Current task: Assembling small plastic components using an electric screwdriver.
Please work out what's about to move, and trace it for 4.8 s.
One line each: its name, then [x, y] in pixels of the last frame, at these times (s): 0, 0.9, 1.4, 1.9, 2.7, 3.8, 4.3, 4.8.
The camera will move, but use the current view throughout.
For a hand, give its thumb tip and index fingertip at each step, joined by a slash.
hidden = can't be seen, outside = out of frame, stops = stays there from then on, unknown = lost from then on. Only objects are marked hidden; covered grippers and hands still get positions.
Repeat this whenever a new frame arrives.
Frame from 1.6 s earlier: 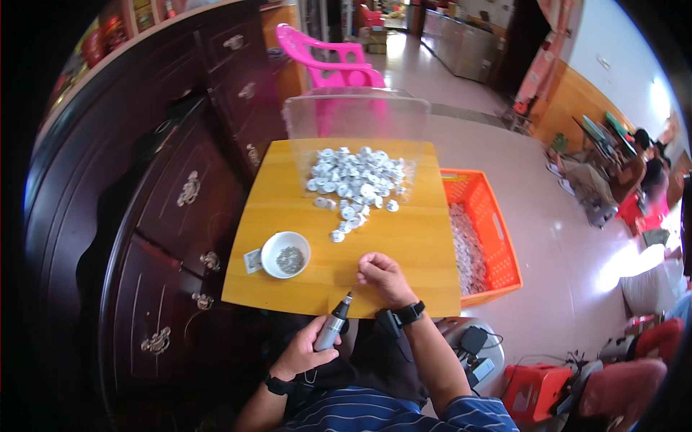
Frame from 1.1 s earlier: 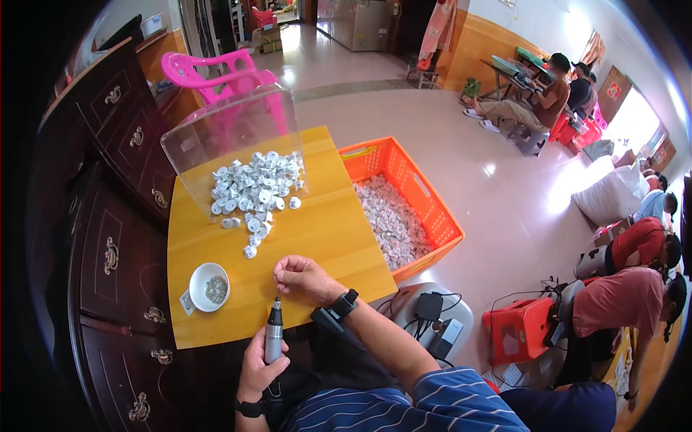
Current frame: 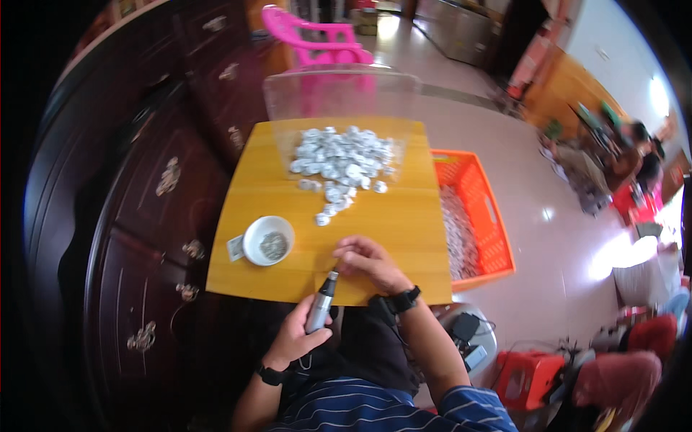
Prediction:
silver electric screwdriver: [320, 307] [306, 308] [315, 303] [321, 296] [332, 291] [333, 289] [334, 288] [321, 302]
left hand: [330, 332]/[326, 297] [314, 334]/[309, 300] [326, 331]/[321, 299] [330, 325]/[324, 288] [343, 316]/[337, 286] [341, 311]/[339, 286] [342, 308]/[341, 285] [331, 325]/[332, 293]
right hand: [344, 254]/[340, 245] [330, 230]/[327, 225] [356, 229]/[351, 227] [356, 238]/[356, 235] [353, 242]/[350, 239] [351, 248]/[348, 243] [352, 247]/[350, 244] [373, 239]/[371, 236]

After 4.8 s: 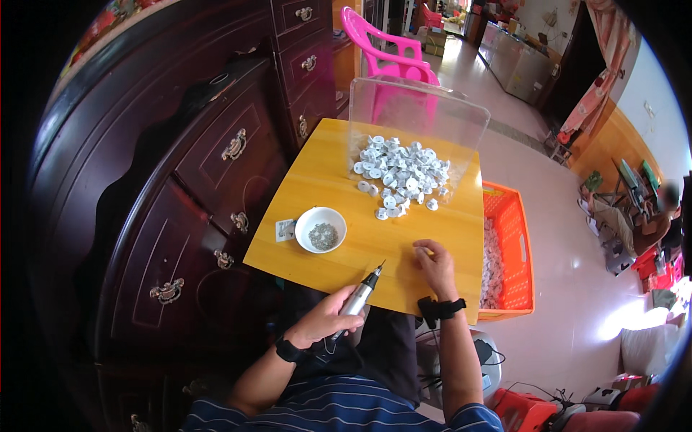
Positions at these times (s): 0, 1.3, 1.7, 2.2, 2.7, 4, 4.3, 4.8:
silver electric screwdriver: [358, 297] [347, 310] [347, 306] [354, 298] [355, 296] [356, 293] [349, 306] [345, 304]
left hand: [364, 321]/[369, 291] [353, 333]/[354, 303] [352, 332]/[353, 298] [358, 326]/[359, 286] [359, 322]/[360, 285] [362, 321]/[361, 288] [355, 331]/[355, 296] [350, 331]/[349, 294]
right hand: [416, 250]/[414, 248] [317, 235]/[320, 229] [341, 222]/[343, 219] [390, 241]/[386, 239] [390, 254]/[390, 246] [392, 246]/[389, 246] [344, 218]/[343, 218] [365, 228]/[363, 230]

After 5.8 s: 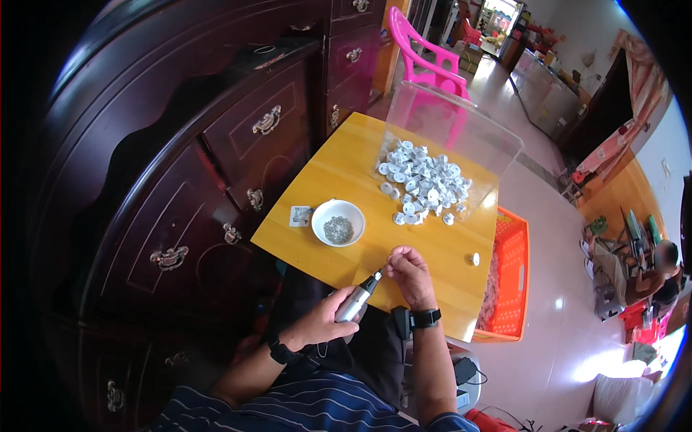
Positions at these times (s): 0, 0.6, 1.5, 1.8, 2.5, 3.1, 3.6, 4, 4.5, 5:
small white plastic cap: [448, 218] [448, 218] [448, 218] [448, 218] [448, 218] [448, 218] [448, 218] [445, 213] [442, 225] [438, 239]
right hand: [394, 258]/[394, 254] [390, 261]/[390, 258] [392, 262]/[391, 257] [405, 250]/[402, 242] [561, 340]/[554, 349] outside [476, 251]/[477, 247] [436, 224]/[439, 213] [436, 233]/[443, 232] [437, 238]/[435, 233]

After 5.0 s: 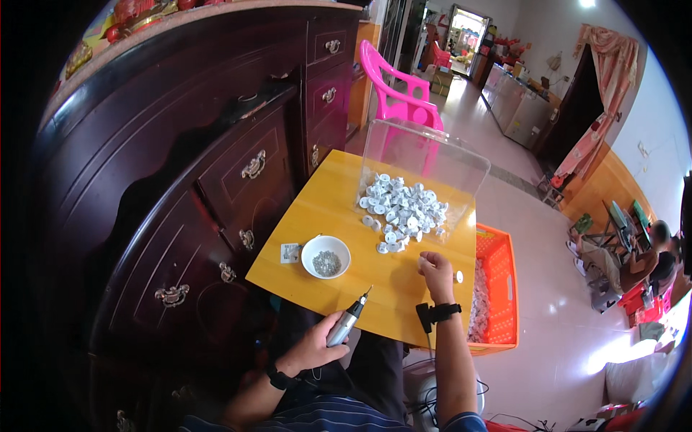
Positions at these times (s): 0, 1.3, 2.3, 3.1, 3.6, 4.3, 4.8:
silver electric screwdriver: [345, 323] [359, 321] [359, 321] [358, 321] [351, 322] [344, 327] [351, 338]
small white plastic cap: [424, 262] [390, 287] [387, 290] [385, 291] [427, 283] hidden hidden
left hand: [347, 348]/[348, 314] [363, 345]/[361, 315] [363, 344]/[362, 317] [362, 340]/[365, 318] [353, 345]/[357, 319] [348, 351]/[349, 324] [355, 361]/[354, 329]
right hand: [423, 262]/[421, 258] [386, 287]/[384, 281] [383, 289]/[381, 283] [382, 289]/[379, 285] [423, 286]/[425, 273] [481, 268]/[492, 266] [412, 204]/[426, 189]

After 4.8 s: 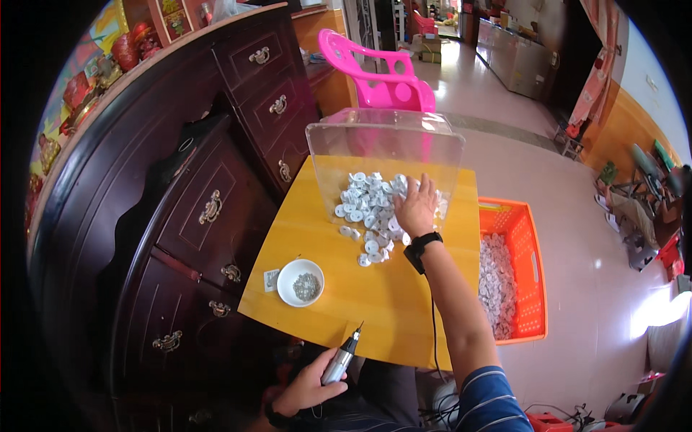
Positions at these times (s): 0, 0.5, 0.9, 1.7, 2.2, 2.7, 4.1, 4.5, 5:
silver electric screwdriver: [339, 362] [334, 357] [321, 361] [320, 361] [320, 358] [320, 371] [313, 364] [311, 362] [306, 362]
pile of white plastic caps: [381, 208] [382, 218] [389, 232] [384, 231] [382, 230] [379, 235] [373, 237] [366, 237] [366, 237]
left hand: [344, 386]/[343, 351] [338, 385]/[335, 348] [328, 386]/[326, 349] [325, 386]/[323, 350] [324, 383]/[320, 347] [326, 395]/[324, 360] [319, 388]/[315, 353] [317, 386]/[312, 351] [313, 385]/[307, 352]
right hand: [398, 199]/[411, 178] [399, 226]/[409, 210] [440, 234]/[452, 220] [412, 198]/[424, 187] [409, 236]/[418, 223] [398, 270]/[414, 252] [387, 243]/[401, 226] [323, 274]/[326, 268] [320, 280]/[327, 274]

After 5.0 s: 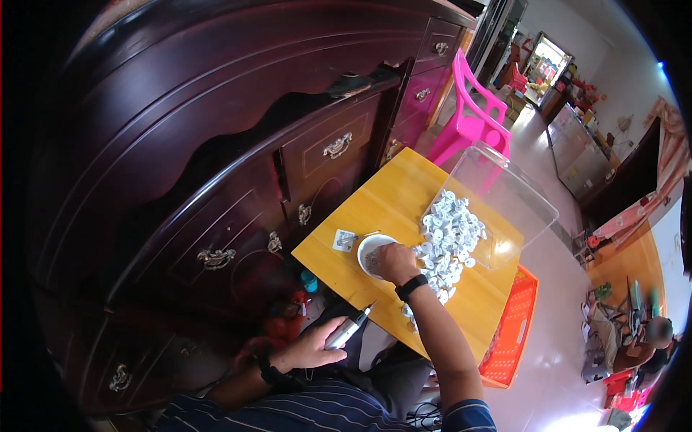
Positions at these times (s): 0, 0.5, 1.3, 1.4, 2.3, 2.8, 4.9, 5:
silver electric screwdriver: [345, 330] [345, 328] [379, 342] [381, 346] [379, 347] stops
left hand: [345, 355]/[349, 321] [344, 353]/[348, 319] [370, 368]/[387, 333] [370, 372]/[388, 336] [367, 372]/[386, 339] [371, 372]/[391, 346] [370, 373]/[385, 341] [370, 373]/[385, 342]
right hand: [378, 261]/[385, 258] [386, 253]/[387, 253] [424, 321]/[424, 317] [420, 324]/[420, 319] [421, 325]/[423, 320] [424, 328]/[425, 321] [421, 329]/[417, 323] [423, 327]/[417, 322]

